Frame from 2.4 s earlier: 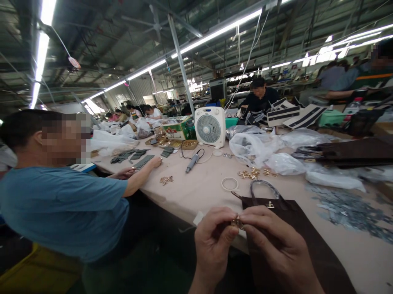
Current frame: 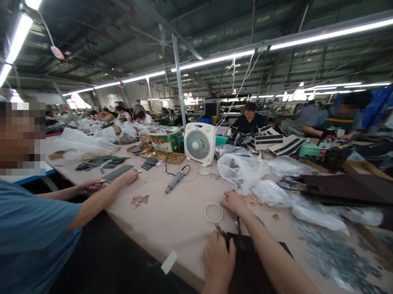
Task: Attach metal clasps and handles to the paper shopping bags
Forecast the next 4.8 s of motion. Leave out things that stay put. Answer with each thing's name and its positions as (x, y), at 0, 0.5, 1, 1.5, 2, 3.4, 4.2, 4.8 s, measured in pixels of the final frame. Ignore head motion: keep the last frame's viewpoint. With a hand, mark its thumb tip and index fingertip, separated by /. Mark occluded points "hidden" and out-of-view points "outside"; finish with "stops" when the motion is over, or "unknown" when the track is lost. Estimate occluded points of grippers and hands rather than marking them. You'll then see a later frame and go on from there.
brown bag panel with handle and beige backing: (258, 270) outside outside outside outside outside outside outside
small gold clasp: (225, 197) (232, 185) (250, 241) (247, 240) (246, 242) (235, 237) (224, 239) (224, 239)
small gold clasp: hidden hidden hidden hidden hidden hidden (292, 221) (257, 199)
left hand: (227, 240)/(224, 233) (227, 236)/(227, 233) (233, 230)/(233, 229) (236, 235)/(235, 230) (236, 236)/(236, 231) (229, 232)/(230, 232) (273, 278)/(283, 278) (270, 278)/(279, 282)
right hand: (223, 201)/(223, 197) (232, 186)/(229, 186) (252, 245)/(252, 241) (249, 245)/(247, 237) (246, 246)/(245, 239) (250, 247)/(245, 241) (332, 244)/(318, 237) (264, 205)/(261, 203)

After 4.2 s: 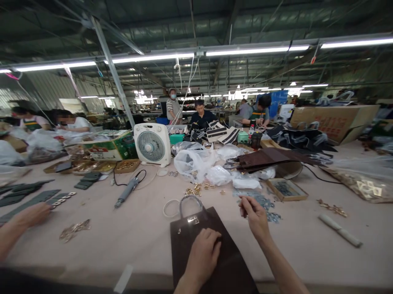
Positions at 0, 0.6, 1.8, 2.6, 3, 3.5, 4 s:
brown bag panel with handle and beige backing: (212, 261) (209, 260) (201, 235) (211, 284) (212, 291) (211, 290) (208, 289)
small gold clasp: (223, 193) (205, 185) hidden (212, 214) (211, 217) (209, 218) (205, 218)
left hand: (215, 241)/(221, 238) (214, 243)/(220, 242) (216, 217)/(205, 214) (208, 231)/(198, 214) (211, 231)/(199, 218) stops
right hand: (243, 199)/(238, 198) (211, 188)/(209, 187) (214, 214)/(212, 215) (211, 213)/(213, 212) (210, 217)/(212, 215) (210, 218)/(211, 216) (206, 218)/(207, 215)

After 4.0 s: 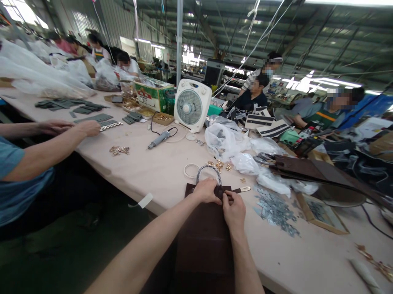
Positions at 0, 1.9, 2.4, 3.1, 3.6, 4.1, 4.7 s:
brown bag panel with handle and beige backing: (206, 243) hidden (249, 291) (227, 258) (226, 258) stops

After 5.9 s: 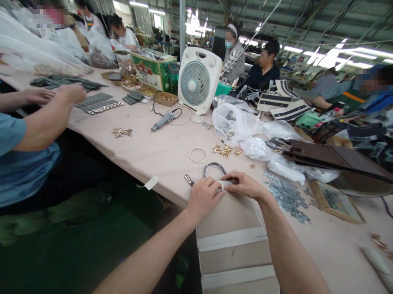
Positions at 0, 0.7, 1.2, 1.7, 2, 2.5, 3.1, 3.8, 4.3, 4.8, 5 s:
brown bag panel with handle and beige backing: (232, 240) (232, 241) (230, 244) (228, 242) (230, 240) (239, 230) (237, 230) (234, 236) stops
small silver backing plate: hidden hidden hidden hidden hidden hidden hidden (274, 185) (245, 184) (241, 187) (241, 187)
left hand: (224, 193)/(220, 190) (225, 195)/(221, 189) (221, 191)/(221, 191) (220, 188)/(219, 189) (225, 192)/(224, 191) (232, 193)/(223, 189) (236, 193)/(235, 182) (246, 196)/(241, 188) (244, 190)/(241, 188) (244, 194)/(239, 186) (243, 194)/(238, 186)
right hand: (225, 188)/(222, 180) (227, 192)/(224, 180) (227, 189)/(225, 184) (225, 192)/(223, 186) (228, 191)/(227, 185) (291, 200)/(286, 195) (294, 194)/(289, 192) (276, 186)/(275, 186) (249, 182)/(247, 181) (245, 185)/(241, 185) (243, 186)/(241, 186)

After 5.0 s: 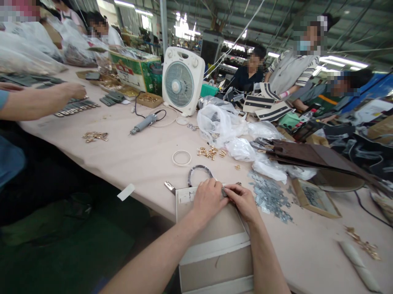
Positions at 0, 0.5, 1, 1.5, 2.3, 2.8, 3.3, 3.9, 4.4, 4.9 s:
small silver backing plate: hidden hidden hidden (290, 214) (251, 197) (205, 195) stops
small silver backing plate: hidden hidden hidden hidden hidden hidden hidden hidden (283, 201) (255, 189)
left hand: (226, 198)/(221, 190) (225, 196)/(222, 190) (215, 201)/(217, 191) (213, 199)/(211, 191) (211, 207)/(207, 191) (210, 204)/(206, 190) (209, 204)/(206, 190) (208, 201)/(206, 188) (211, 201)/(208, 186) (200, 201)/(199, 187)
right hand: (225, 190)/(223, 189) (224, 189)/(225, 186) (290, 192)/(286, 191) (294, 217)/(290, 213) (254, 198)/(253, 194) (204, 193)/(204, 194) (205, 192)/(204, 193) (235, 192)/(233, 189) (286, 203)/(282, 202) (260, 194)/(260, 196)

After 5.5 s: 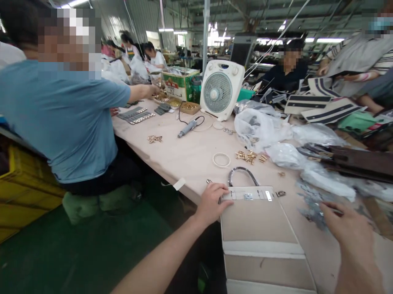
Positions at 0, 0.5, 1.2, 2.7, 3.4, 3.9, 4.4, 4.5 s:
small silver backing plate: (320, 204) (233, 192) (225, 197) (230, 195) stops
gray wrapped rod tool: hidden hidden hidden outside (289, 198) (284, 188) (283, 182) (280, 182)
left hand: (234, 203)/(232, 195) (233, 199)/(233, 195) (234, 206)/(229, 190) (274, 210)/(272, 201) (272, 209)/(270, 200) (273, 209)/(269, 196) (274, 210)/(264, 189) (274, 210)/(264, 189)
right hand: (320, 203)/(320, 205) (236, 191)/(234, 186) (228, 194)/(226, 193) outside (307, 184)/(298, 194) (284, 173)/(279, 183) (288, 164)/(283, 173) (282, 162)/(278, 172)

